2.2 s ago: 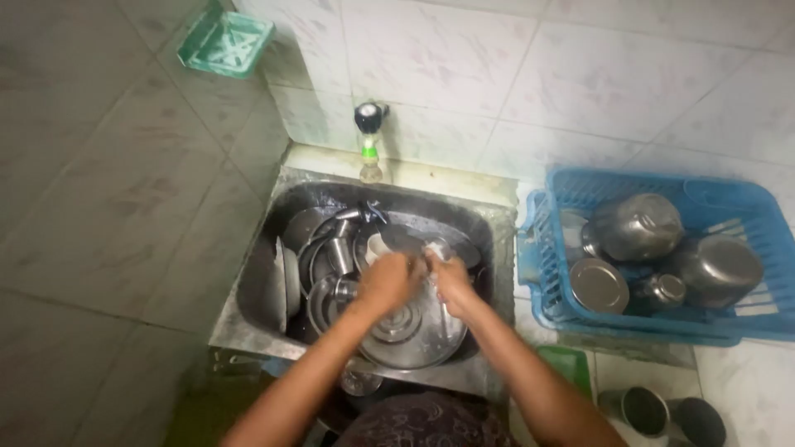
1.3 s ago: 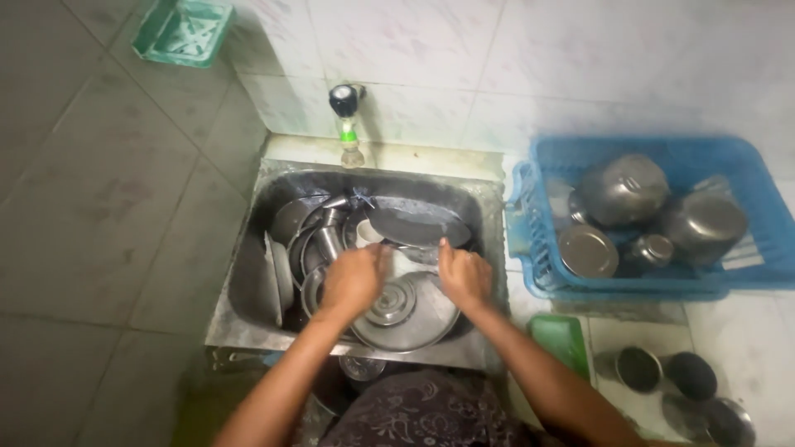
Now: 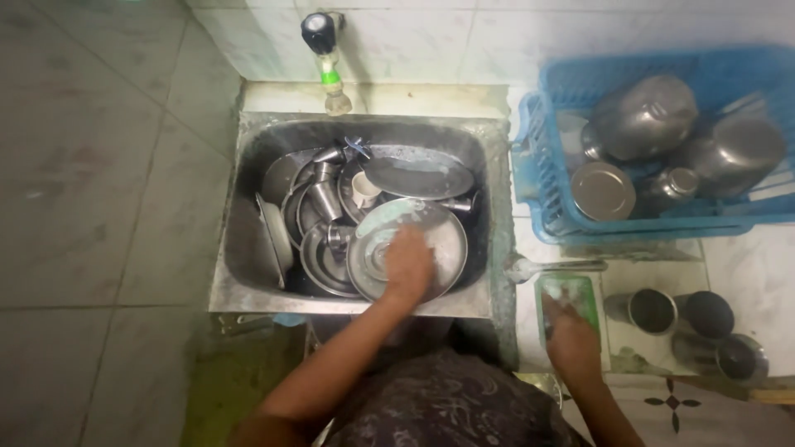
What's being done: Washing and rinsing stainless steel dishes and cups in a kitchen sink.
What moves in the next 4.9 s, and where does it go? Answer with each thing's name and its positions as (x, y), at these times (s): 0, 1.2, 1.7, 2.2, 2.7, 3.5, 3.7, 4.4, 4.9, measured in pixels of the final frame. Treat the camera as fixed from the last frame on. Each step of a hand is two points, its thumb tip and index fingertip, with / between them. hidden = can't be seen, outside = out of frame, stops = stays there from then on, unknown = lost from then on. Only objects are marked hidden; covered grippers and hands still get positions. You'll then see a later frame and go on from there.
small round steel lid: (385, 257) (373, 199) (366, 216) (376, 228) (388, 204) (640, 281) (753, 289) (741, 305) (733, 300)
grey dish scrubber: (563, 299) (386, 183) (372, 230) (369, 210) (376, 235) (560, 303) (561, 302) (565, 298) (569, 295)
left hand: (439, 248)/(433, 232) (334, 200)/(351, 192) (344, 192)/(365, 184) (355, 178)/(389, 196) (348, 182)/(377, 174) (619, 255)/(621, 235) (749, 261)/(749, 238) (739, 298)/(741, 289) (358, 251)/(345, 245)
right hand: (562, 329)/(547, 291) (373, 221)/(362, 211) (392, 243)/(365, 239) (386, 230)/(357, 219) (390, 252)/(372, 217) (550, 323)/(545, 307) (551, 326)/(547, 298) (557, 327)/(553, 302) (571, 302)/(573, 289)

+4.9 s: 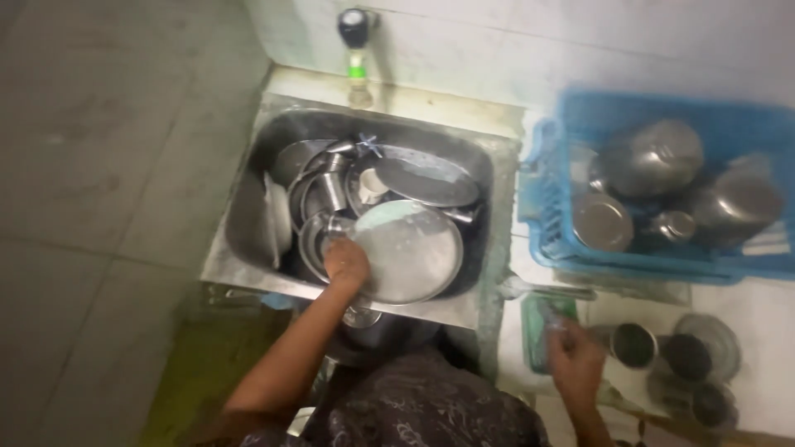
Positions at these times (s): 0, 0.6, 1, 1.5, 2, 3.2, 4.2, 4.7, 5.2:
large steel plate: (405, 252) (363, 238) (314, 218) (334, 200) (326, 163) (349, 197) (375, 209) (369, 227) (361, 212)
grey dish scrubber: (554, 323) (461, 233) (342, 203) (303, 165) (308, 198) (326, 205) (431, 126) (371, 137) (401, 134)
left hand: (357, 252)/(346, 244) (320, 243)/(305, 236) (262, 230)/(250, 206) (258, 188)/(265, 168) (238, 161)/(254, 142) (290, 198)/(322, 208) (355, 226)/(355, 194) (346, 229)/(349, 204) (325, 212)/(327, 184)
right hand: (555, 330)/(559, 318) (478, 236)/(473, 230) (339, 200)/(348, 172) (303, 195)/(285, 156) (314, 239)/(293, 205) (332, 265)/(316, 215) (406, 123)/(403, 143) (367, 151)/(366, 143) (393, 142)/(402, 119)

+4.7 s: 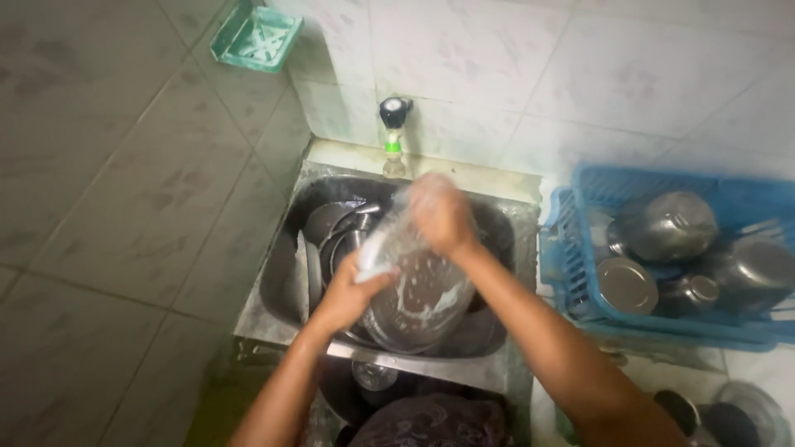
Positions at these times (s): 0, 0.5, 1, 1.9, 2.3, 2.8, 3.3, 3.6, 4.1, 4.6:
large steel plate: (417, 273) (410, 259) (346, 253) (309, 268) (366, 237) (413, 233) (405, 232) (393, 232) (457, 230) (402, 246)
grey dish scrubber: (420, 194) (441, 191) hidden hidden hidden hidden hidden hidden hidden hidden
black tap knob: (394, 112) (394, 112) (394, 112) (389, 103) (383, 96) stops
left hand: (396, 274)/(397, 251) (377, 258)/(377, 234) (318, 257)/(310, 239) (265, 273)/(262, 263) (319, 233)/(321, 230) (371, 224)/(373, 216) (353, 228)/(361, 222) (342, 228)/(343, 218) (394, 214)/(412, 213) (353, 233)/(354, 234)
right hand: (416, 205)/(414, 198) (435, 198)/(442, 179) (576, 367)/(580, 355) (375, 109)/(394, 101) (389, 130)/(383, 137) (387, 208)/(395, 193) (366, 223)/(369, 193) (421, 217)/(435, 184) (499, 240)/(503, 220) (419, 232)/(431, 201)

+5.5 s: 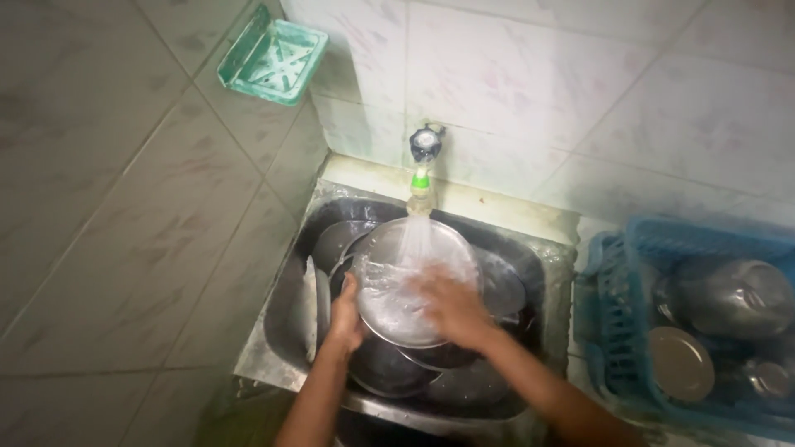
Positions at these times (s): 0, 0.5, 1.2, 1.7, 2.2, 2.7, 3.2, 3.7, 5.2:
large steel plate: (415, 282) (415, 286) (490, 261) (416, 270) (399, 275) (469, 275) (408, 279) (417, 283) outside
left hand: (348, 273)/(367, 270) (350, 267)/(352, 266) (420, 245)/(429, 245) (360, 259)/(364, 252) (343, 276)/(351, 259) (402, 262)/(408, 249) (362, 279)/(356, 255) (348, 279)/(366, 273) (402, 261)/(410, 264)
right hand: (419, 311)/(407, 281) (474, 291)/(475, 267) (553, 286)/(554, 257) (483, 307)/(460, 292) (418, 228)/(422, 211) (518, 270)/(513, 253) (446, 290)/(460, 255) (412, 326)/(403, 288) outside

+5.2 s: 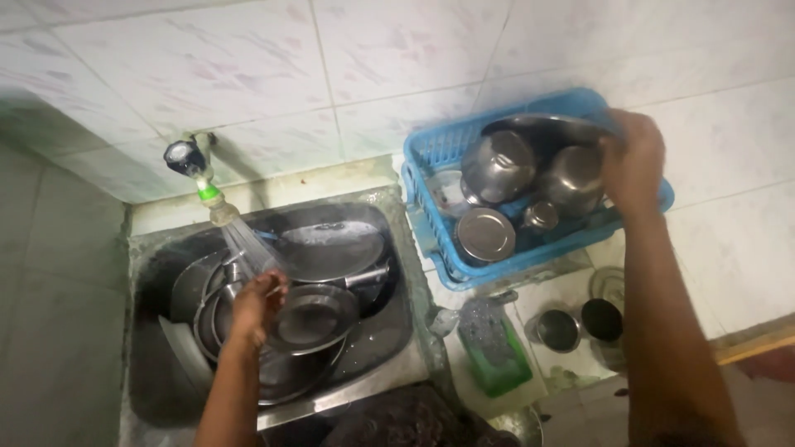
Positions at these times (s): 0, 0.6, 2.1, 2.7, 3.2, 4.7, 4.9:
steel tumbler: (553, 329) (569, 316) (274, 260) (278, 264) (260, 268) (460, 184) (446, 192)
steel tumbler: (600, 319) (600, 319) hidden hidden hidden (605, 300) (590, 298)
left hand: (268, 276)/(277, 274) (257, 241)/(270, 227) (260, 237)/(276, 236) (270, 241)/(264, 248) (246, 249)/(253, 241) (461, 177)/(465, 174) (439, 165)/(441, 150)
right hand: (606, 135)/(603, 121) (584, 345)/(589, 345) (263, 271)/(261, 268) (285, 239)/(274, 245) (246, 274)/(248, 266) (569, 304)/(590, 298) (591, 302)/(601, 296)

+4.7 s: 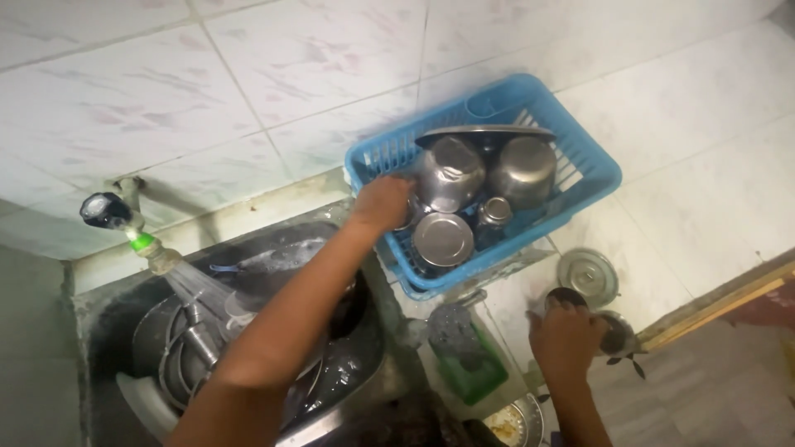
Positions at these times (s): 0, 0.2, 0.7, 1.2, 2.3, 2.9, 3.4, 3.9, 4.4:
steel tumbler: (405, 205) (378, 219) stops
steel tumbler: (565, 305) (551, 304) (270, 328) (218, 303) (233, 300) (203, 340) (208, 336) (213, 315) (430, 219)
left hand: (405, 197)/(410, 193) (374, 193)/(374, 177) (214, 305)/(230, 291) (197, 288)/(217, 284) (218, 288)/(209, 284) (196, 301)/(210, 291) (205, 302)/(220, 299) (218, 317)/(204, 296) (447, 236)/(432, 192)
right hand: (531, 314)/(551, 305) (552, 309)/(561, 301) (269, 328)/(278, 319) (215, 324)/(207, 324) (236, 276)/(228, 285) (206, 328)/(208, 322) (205, 348)/(204, 343) (255, 297)/(248, 317) (443, 337)/(447, 332)

